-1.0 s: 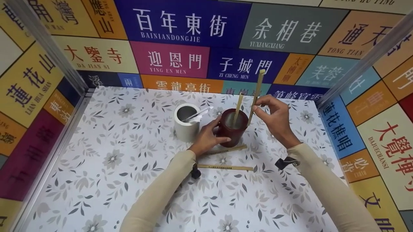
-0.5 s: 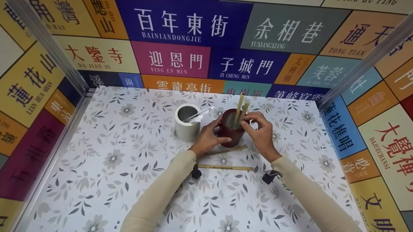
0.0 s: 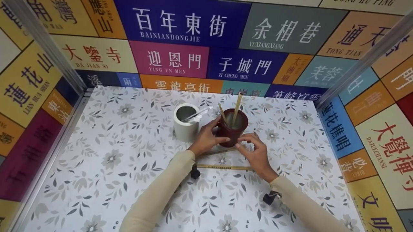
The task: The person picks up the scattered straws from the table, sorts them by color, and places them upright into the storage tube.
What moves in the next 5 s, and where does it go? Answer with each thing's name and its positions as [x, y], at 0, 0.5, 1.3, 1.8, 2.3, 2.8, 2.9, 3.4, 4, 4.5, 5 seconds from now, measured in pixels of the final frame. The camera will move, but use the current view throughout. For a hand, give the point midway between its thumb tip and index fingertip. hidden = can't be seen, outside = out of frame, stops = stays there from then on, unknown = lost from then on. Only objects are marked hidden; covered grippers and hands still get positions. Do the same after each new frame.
tan paper-wrapped straw: [225, 168] [225, 168] [224, 167] [224, 172] [234, 162] [236, 125] [234, 121] [222, 104] [222, 104] [237, 114] [225, 121]
right hand: [241, 139] [229, 159] [223, 164] [226, 168] [244, 161] [246, 128] [243, 123] [230, 106] [229, 106] [243, 117] [244, 134]

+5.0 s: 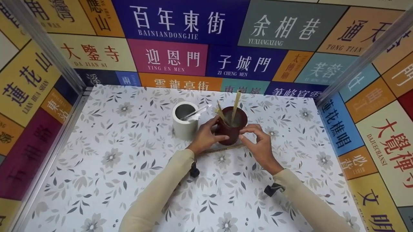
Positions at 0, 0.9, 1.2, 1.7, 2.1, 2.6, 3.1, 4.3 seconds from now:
tan paper-wrapped straw: [221, 149] [221, 149] [221, 149] [221, 150] [221, 152] [222, 162] [236, 162] [263, 104]
right hand: [244, 131] [226, 150] [222, 150] [219, 150] [219, 151] [224, 159] [241, 158] [269, 104]

